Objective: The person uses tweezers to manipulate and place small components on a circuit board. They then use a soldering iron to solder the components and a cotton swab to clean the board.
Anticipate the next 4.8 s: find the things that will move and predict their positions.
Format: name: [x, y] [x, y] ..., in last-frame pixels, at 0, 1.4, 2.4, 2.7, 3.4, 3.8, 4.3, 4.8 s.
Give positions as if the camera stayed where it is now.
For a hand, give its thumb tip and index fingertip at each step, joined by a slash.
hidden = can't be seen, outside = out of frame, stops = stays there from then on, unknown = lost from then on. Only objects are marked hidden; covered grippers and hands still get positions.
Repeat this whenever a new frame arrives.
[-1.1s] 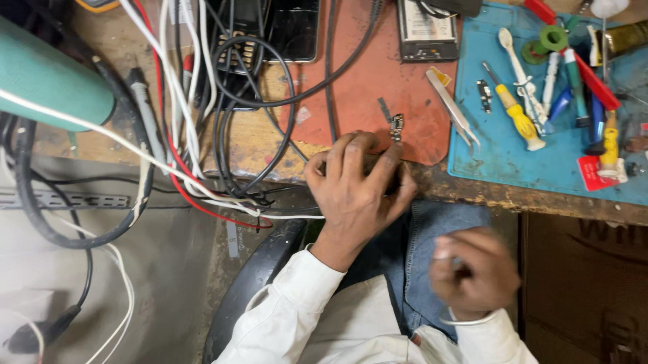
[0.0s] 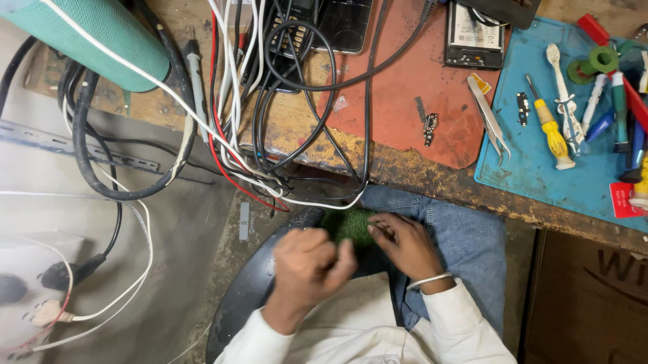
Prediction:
black USB charging cable: hidden [296, 252] [439, 144] [435, 142] [432, 142] [432, 148] stops
left hand: [349, 241]/[327, 264] [267, 264]/[282, 247] [407, 145]/[408, 122] [410, 141]/[409, 123] [411, 145]/[413, 124] [419, 150]/[417, 121] [416, 154]/[419, 126] [419, 154]/[420, 129]
right hand: [377, 233]/[374, 220] [356, 276]/[358, 249] [443, 155]/[450, 139] [440, 153]/[448, 139] [435, 151]/[447, 142] [433, 157]/[444, 148] [430, 162]/[442, 152] [429, 164]/[443, 147]

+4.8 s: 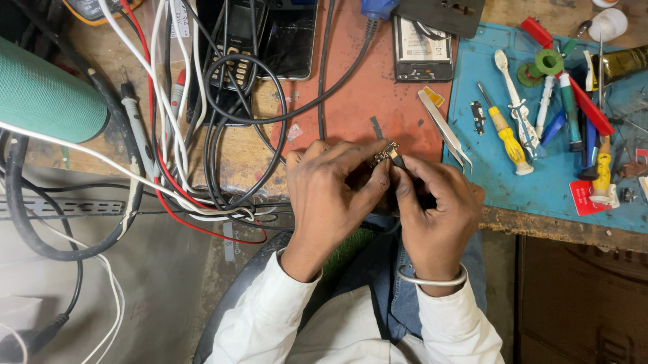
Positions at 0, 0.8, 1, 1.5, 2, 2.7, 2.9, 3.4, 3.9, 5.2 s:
black USB charging cable: [399, 163] [397, 163] [396, 162] [399, 164] [400, 164] [399, 167] [398, 166] [402, 163] [398, 163] [385, 166]
curved metal tweezers: [444, 129] [444, 129] [444, 129] [444, 129] [444, 129] [464, 115] [475, 174] [414, 197] stops
left hand: [386, 168]/[384, 142] [387, 165]/[380, 143] [386, 162]/[378, 142] [386, 168]/[384, 144] [387, 162]/[378, 148] [386, 160]/[377, 151] [385, 160]/[376, 150] [385, 160]/[374, 150] [386, 161]/[374, 154] [377, 162]/[362, 151]
right hand: [399, 175]/[409, 158] [396, 174]/[407, 159] [394, 175]/[406, 159] [397, 176]/[407, 161] [392, 173]/[408, 163] [456, 141]/[487, 119] [457, 163]/[476, 143] [398, 187]/[417, 173] [397, 184]/[412, 169] [387, 186]/[399, 173]

